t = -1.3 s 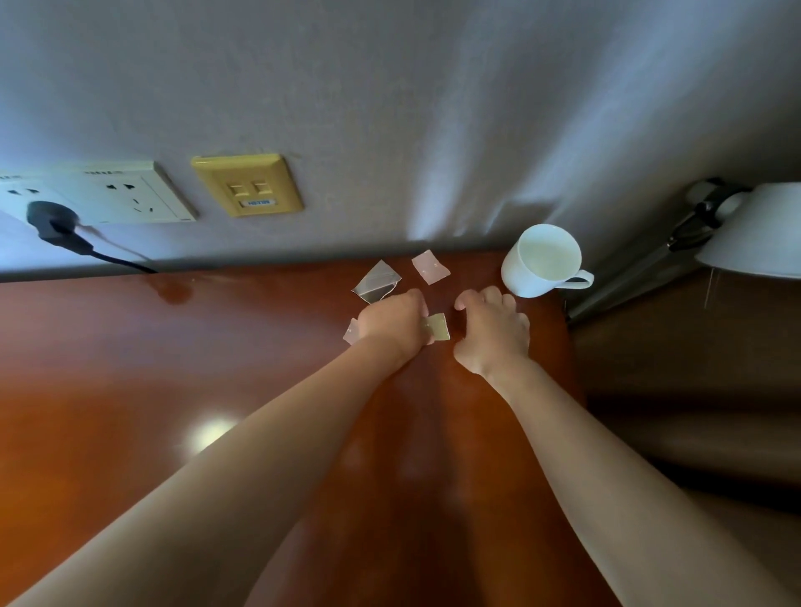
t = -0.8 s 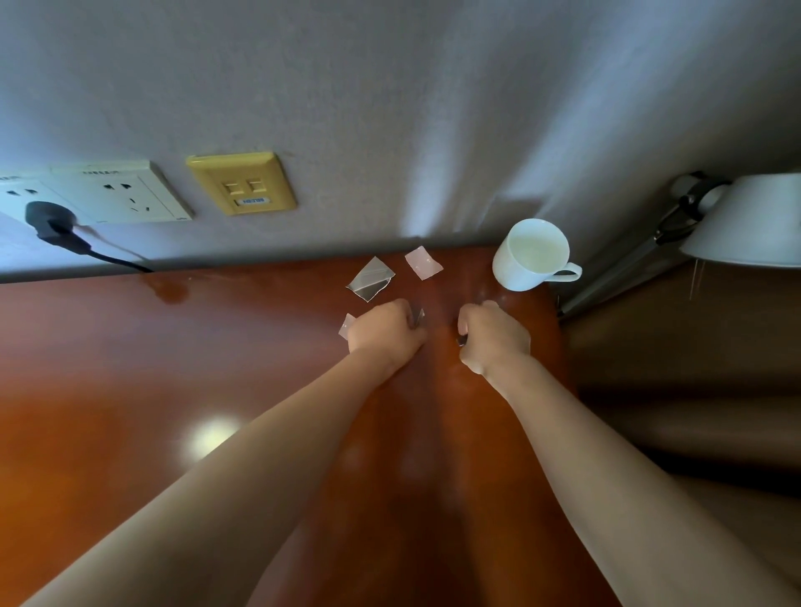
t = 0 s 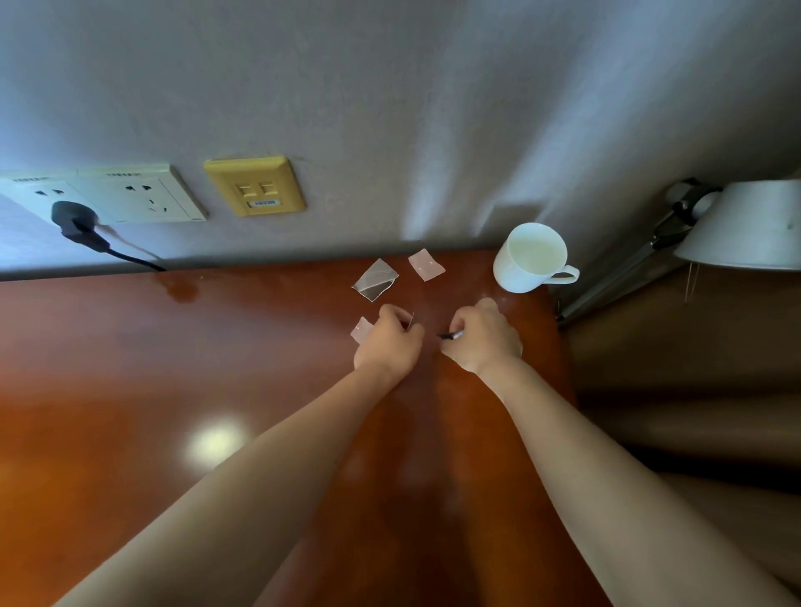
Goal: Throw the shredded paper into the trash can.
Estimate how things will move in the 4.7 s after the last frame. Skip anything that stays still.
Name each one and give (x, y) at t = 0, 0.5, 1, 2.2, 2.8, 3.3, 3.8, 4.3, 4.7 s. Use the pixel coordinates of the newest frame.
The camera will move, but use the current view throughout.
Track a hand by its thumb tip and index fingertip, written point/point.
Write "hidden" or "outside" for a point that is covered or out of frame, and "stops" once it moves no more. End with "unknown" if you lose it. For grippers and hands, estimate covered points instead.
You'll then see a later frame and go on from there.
gray paper scrap: (376, 279) (376, 279) (377, 277) (386, 276) (386, 277) (354, 324) (236, 438) outside hidden
pink paper scrap: (425, 264) (425, 264) (425, 264) hidden hidden (382, 324) (271, 411) hidden hidden
dark printed paper scrap: (449, 335) (395, 320) (405, 269) (408, 269) (408, 272) (398, 317) (295, 410) outside outside
yellow-green paper scrap: (409, 324) (366, 325) hidden hidden hidden (326, 312) (176, 455) outside outside
left hand: (414, 325)/(406, 319) (377, 333)/(362, 328) (383, 274)/(363, 280) (380, 271)/(364, 267) (379, 278)/(366, 269) (348, 324)/(354, 330) (226, 470)/(226, 461) outside outside
right hand: (439, 339)/(448, 334) (399, 315)/(401, 319) (418, 272)/(417, 272) (408, 278)/(427, 255) (412, 278)/(421, 270) (395, 318)/(387, 311) (286, 406)/(266, 414) outside outside

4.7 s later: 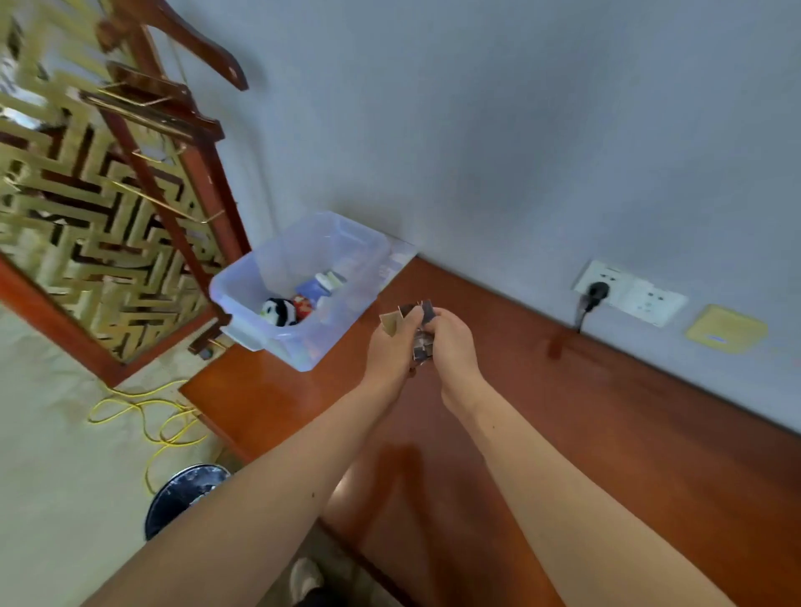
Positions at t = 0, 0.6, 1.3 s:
dark printed paper scrap: (422, 333) (80, 369) (145, 473)
yellow-green paper scrap: (389, 322) (246, 423) (140, 498)
left hand: (420, 310)/(423, 328) (30, 357)/(91, 371) (97, 478)/(139, 481)
right hand: (426, 332)/(407, 319) (69, 366)/(61, 367) (147, 473)/(139, 470)

